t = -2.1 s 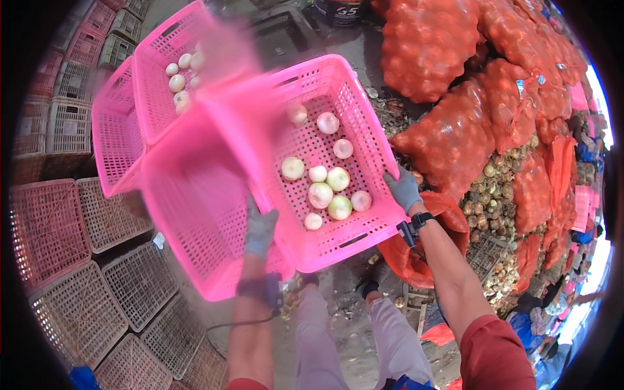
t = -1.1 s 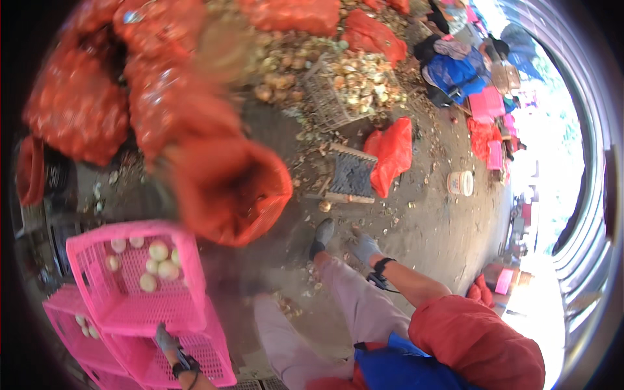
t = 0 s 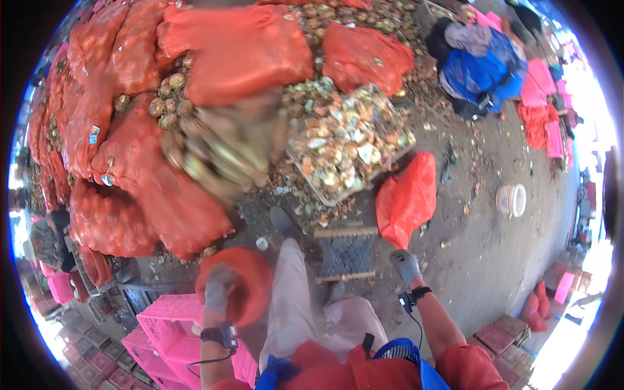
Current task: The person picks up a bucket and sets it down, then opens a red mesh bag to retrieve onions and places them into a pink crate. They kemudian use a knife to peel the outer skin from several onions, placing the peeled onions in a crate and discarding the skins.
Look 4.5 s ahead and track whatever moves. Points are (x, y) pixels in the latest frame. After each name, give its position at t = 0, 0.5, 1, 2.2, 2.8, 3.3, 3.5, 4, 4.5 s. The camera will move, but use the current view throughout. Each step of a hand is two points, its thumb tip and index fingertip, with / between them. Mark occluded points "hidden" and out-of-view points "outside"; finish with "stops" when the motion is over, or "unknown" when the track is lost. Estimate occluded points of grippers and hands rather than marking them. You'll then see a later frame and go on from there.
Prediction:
curved peeling knife: hidden hidden hidden hidden hidden (377, 93) (374, 102) (354, 100) (357, 103)
left hand: (222, 268)/(221, 261) (249, 312)/(249, 308) (315, 317)/(307, 303) (256, 75)/(255, 74) (211, 62)/(206, 46) (134, 228)/(114, 206) (200, 214)/(190, 199) (202, 266)/(196, 269) (230, 263)/(226, 262)
right hand: (393, 258)/(395, 254) (414, 322)/(417, 315) (483, 272)/(475, 277) (391, 138)/(394, 136) (381, 124)/(384, 122) (379, 110)/(379, 106) (374, 117)/(369, 115) (356, 111)/(354, 108) (358, 113)/(355, 111)

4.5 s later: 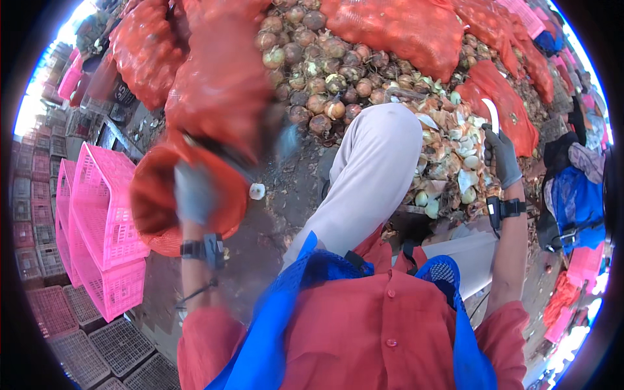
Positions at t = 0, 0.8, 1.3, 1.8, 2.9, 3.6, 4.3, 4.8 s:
open red mesh bag with rolled rim: (187, 195) (204, 164) stops
curved peeling knife: (493, 119) (499, 136) (491, 139) (493, 118) (471, 136) (489, 127) (503, 134) (499, 145)
onion: hidden hidden hidden (484, 92) (464, 119) (467, 105) (472, 113) (466, 119)
left hand: (204, 177)/(202, 174) (300, 118)/(293, 95) (335, 116)/(333, 105) (461, 99)/(493, 64) (461, 90)/(470, 104) (459, 72)/(455, 69) (473, 127)/(473, 90) (459, 117)/(461, 111)
right hand: (488, 129)/(483, 127) (493, 147)/(489, 143) (486, 149)/(483, 147) (507, 109)/(478, 106) (478, 145)/(467, 152) (483, 127)/(471, 132) (492, 138)/(488, 136) (488, 154)/(483, 153)

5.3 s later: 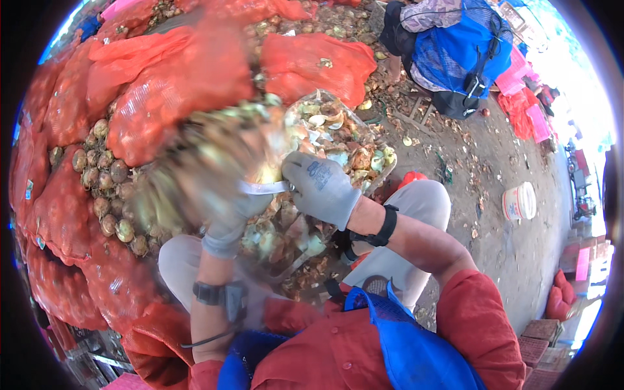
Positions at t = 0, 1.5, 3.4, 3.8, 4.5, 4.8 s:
curved peeling knife: (271, 187) (298, 131) (242, 165) (253, 156) (240, 174) (261, 144)
onion: (261, 172) (239, 169) (234, 175) (235, 180) (230, 170) (222, 172)
left hand: (268, 189)/(249, 154) (216, 178)/(231, 152) (225, 187)/(239, 151) (220, 200)/(230, 152) (215, 163)/(236, 145) (196, 171)/(224, 144)
right hand: (295, 185)/(289, 176) (297, 144)/(301, 123) (265, 181)/(252, 144) (268, 170)/(247, 158) (256, 183)/(255, 141) (264, 157)/(254, 144)

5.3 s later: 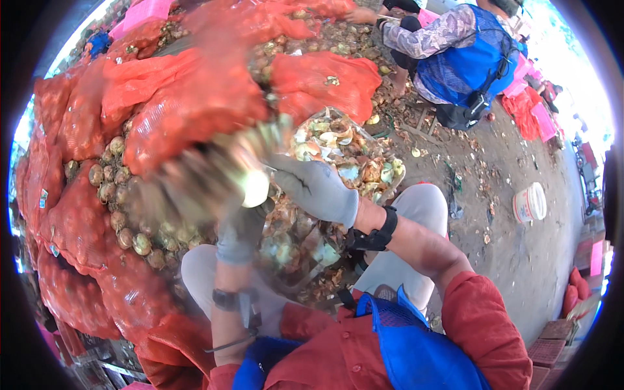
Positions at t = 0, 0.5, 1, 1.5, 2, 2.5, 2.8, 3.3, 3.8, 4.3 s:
curved peeling knife: (265, 167) (290, 129) (313, 110) (273, 145) (288, 139) (333, 120) (323, 121) (268, 132) (278, 209) (295, 222)
onion: (250, 186) (252, 184) (274, 171) (190, 236) (184, 360) (191, 356) stops
onion: hidden hidden hidden hidden hidden hidden hidden (141, 188) (242, 213) (262, 225)
left hand: (234, 185)/(251, 164) (237, 201)/(248, 163) (258, 186)/(265, 152) (172, 305)/(163, 249) (178, 378)/(167, 347) (219, 258)/(207, 254) (209, 253)/(212, 249) (123, 214)/(150, 173) (203, 211)/(233, 182) (240, 233)/(255, 193)
right hand: (279, 177)/(267, 155) (303, 147)/(291, 138) (302, 150)/(299, 156) (287, 165)/(284, 135) (300, 153)/(294, 141) (345, 128)/(343, 136) (332, 131)/(329, 139) (279, 145)/(275, 126) (295, 231)/(288, 229) (315, 240)/(309, 228)

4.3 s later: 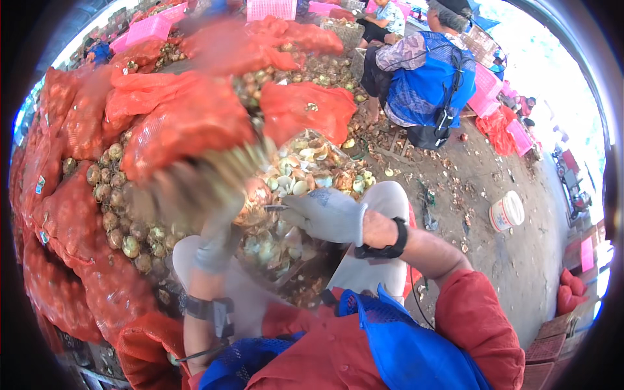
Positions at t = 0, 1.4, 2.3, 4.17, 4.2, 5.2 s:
curved peeling knife: (277, 208) (290, 161) (267, 202) (247, 191) (244, 198) (263, 168)
onion: (251, 202) (253, 187) (253, 196) (240, 195) (240, 197) (245, 186)
left hand: (234, 201)/(246, 179) (260, 205)/(239, 175) (257, 210)/(255, 186) (232, 209)/(240, 177) (236, 205)/(241, 178) (218, 189)/(247, 176)
right hand: (294, 222)/(289, 215) (281, 187)/(282, 145) (295, 205)/(287, 192) (263, 202)/(250, 178) (261, 206)/(250, 180) (281, 192)/(268, 166)

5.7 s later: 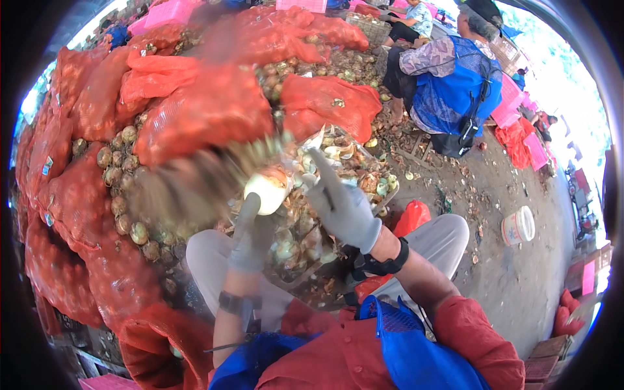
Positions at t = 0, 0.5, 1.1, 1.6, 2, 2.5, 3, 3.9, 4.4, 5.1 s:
curved peeling knife: (314, 154) (275, 196) (305, 166) (308, 159) (419, 99) (292, 177) (334, 130) (347, 122) (268, 132) (281, 197)
onion: (266, 191) (270, 197) (283, 203) (288, 190) (283, 197) (267, 191) (138, 289) hidden hidden hidden
onion: hidden hidden hidden hidden hidden hidden hidden hidden (167, 226) (246, 187)
left hand: (247, 193)/(267, 175) (256, 195)/(277, 179) (285, 212)/(285, 174) (281, 198)/(291, 171) (261, 203)/(286, 175) (245, 192)/(272, 165) (150, 300)/(136, 270) (200, 263)/(202, 261) (160, 235)/(167, 225) (217, 194)/(233, 168)
right hand: (312, 197)/(315, 159) (302, 206)/(291, 171) (309, 180)/(304, 165) (301, 176)/(303, 168) (422, 111)/(421, 128) (290, 186)/(291, 161) (331, 156)/(328, 145) (342, 146)/(339, 135) (279, 146)/(272, 158) (284, 207)/(280, 226)

